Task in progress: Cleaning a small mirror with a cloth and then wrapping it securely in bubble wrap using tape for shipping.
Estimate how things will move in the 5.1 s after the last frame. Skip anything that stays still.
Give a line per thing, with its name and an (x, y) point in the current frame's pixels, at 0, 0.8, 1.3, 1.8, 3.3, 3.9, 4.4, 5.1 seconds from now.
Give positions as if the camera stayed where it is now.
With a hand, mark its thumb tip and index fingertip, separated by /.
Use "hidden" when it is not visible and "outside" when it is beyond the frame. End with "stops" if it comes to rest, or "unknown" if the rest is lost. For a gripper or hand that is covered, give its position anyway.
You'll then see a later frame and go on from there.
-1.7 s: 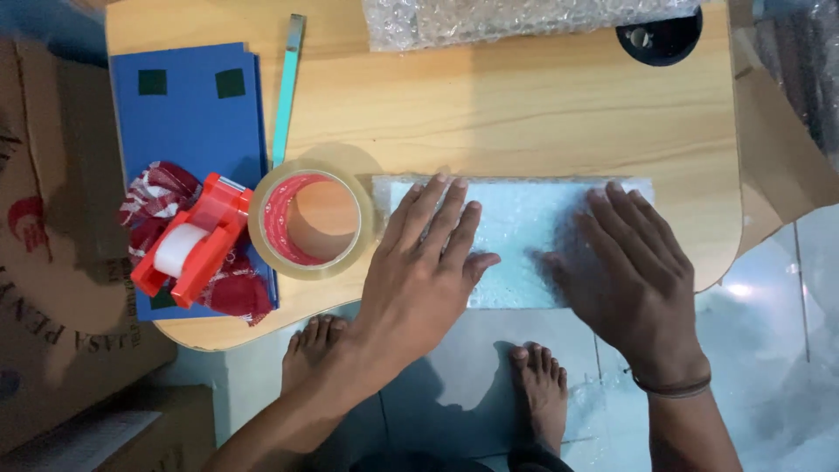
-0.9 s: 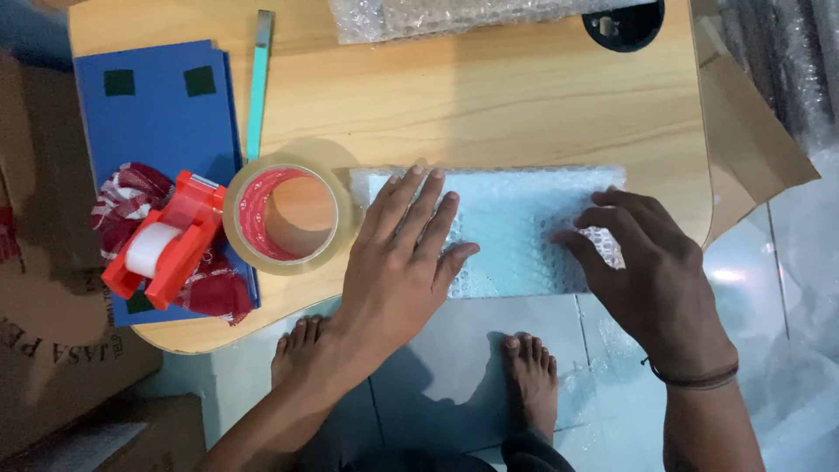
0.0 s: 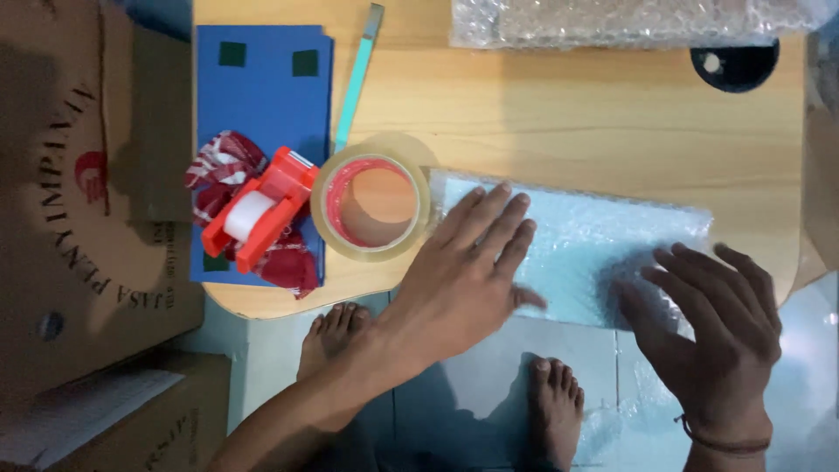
red tape dispenser: (260, 210) (260, 210) (260, 210) (265, 193) (523, 318) (523, 322) (523, 326) (523, 340)
bubble-wrapped mirror: (566, 256) (570, 254) (577, 244) (569, 237) (578, 258) stops
left hand: (548, 303)/(526, 224) (511, 315)/(526, 224) (516, 322)/(536, 254) (270, 237)/(224, 193) (485, 362)/(496, 301) (474, 361)/(482, 304) (473, 363)/(484, 304) (465, 381)/(478, 312)
right hand: (635, 287)/(647, 276) (544, 329)/(579, 251) (523, 308)/(562, 206) (509, 306)/(560, 199) (625, 385)/(641, 383) (614, 362)/(655, 366) (597, 350)/(634, 358) (599, 351)/(626, 361)

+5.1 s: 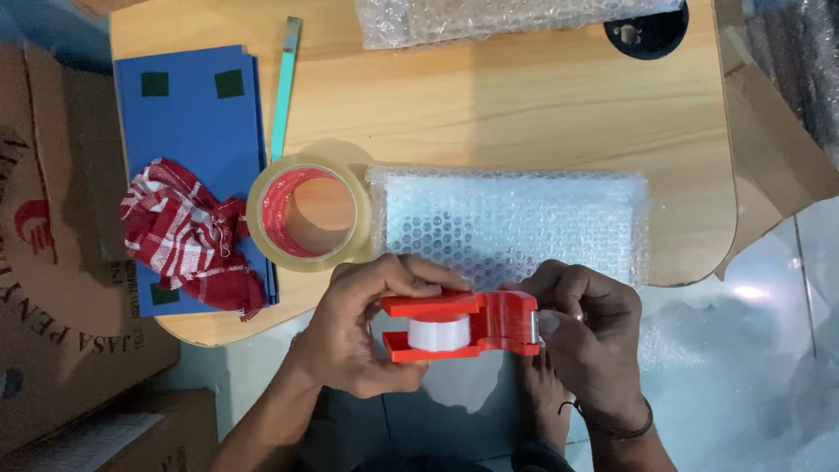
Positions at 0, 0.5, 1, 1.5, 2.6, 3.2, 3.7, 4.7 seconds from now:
red tape dispenser: (460, 325) (144, 226) (175, 187) (174, 194) stops
strip of clear tape: hidden (561, 262) (544, 276) (514, 306) (492, 225) (505, 225) (511, 226) (508, 216)
left hand: (417, 376)/(419, 306) (193, 270)/(101, 230) (206, 225)/(118, 179) (496, 313)/(502, 252) (468, 223)/(490, 178) (480, 206)/(497, 187) (501, 222)/(519, 186) (499, 190)/(494, 174)
right hand: (548, 323)/(573, 329) (621, 332)/(604, 292) (549, 334)/(554, 315) (505, 333)/(510, 323) (503, 243)/(502, 215) (513, 248)/(511, 220) (523, 253)/(519, 225) (512, 249)/(602, 167)

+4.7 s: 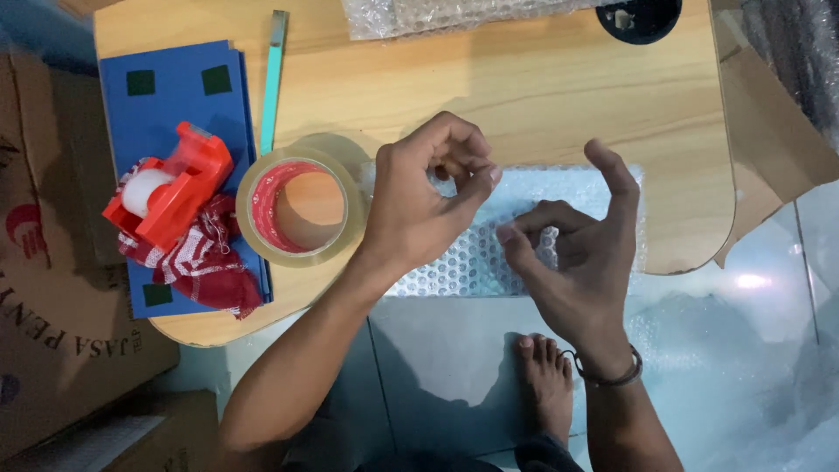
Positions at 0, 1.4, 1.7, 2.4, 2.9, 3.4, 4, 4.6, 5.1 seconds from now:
left hand: (490, 179)/(484, 162) (487, 192)/(479, 178) (485, 192)/(479, 178) (486, 189)/(484, 176) (476, 190)/(480, 191) (488, 209)/(481, 197) (495, 278)/(476, 207) (420, 286)/(466, 227) (438, 308)/(467, 245)
right hand: (505, 238)/(592, 153) (491, 226)/(526, 216) (490, 225)/(529, 217) (501, 245)/(482, 206) (477, 267)/(479, 246) (496, 288)/(499, 281) (503, 261)/(521, 179) (573, 294)/(595, 216) (611, 296)/(644, 232)

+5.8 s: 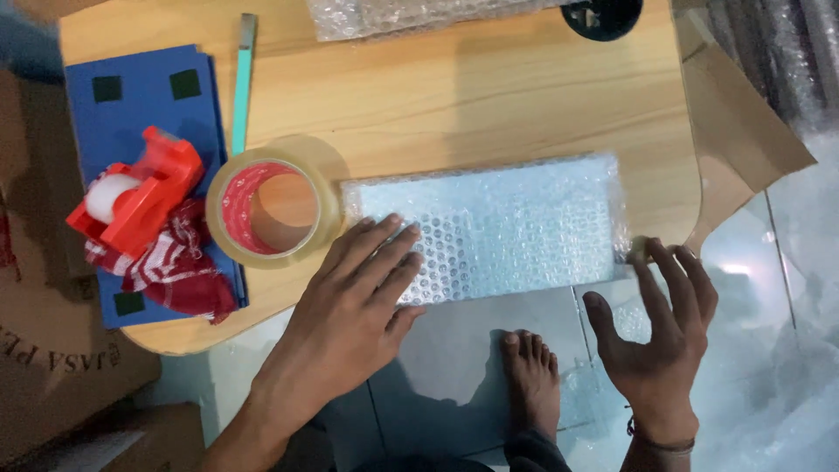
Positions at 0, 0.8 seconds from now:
bubble-wrapped mirror: (485, 232) (477, 213)
left hand: (422, 309)/(416, 263) (500, 388)/(507, 364)
right hand: (593, 297)/(636, 255) (696, 232)/(689, 234)

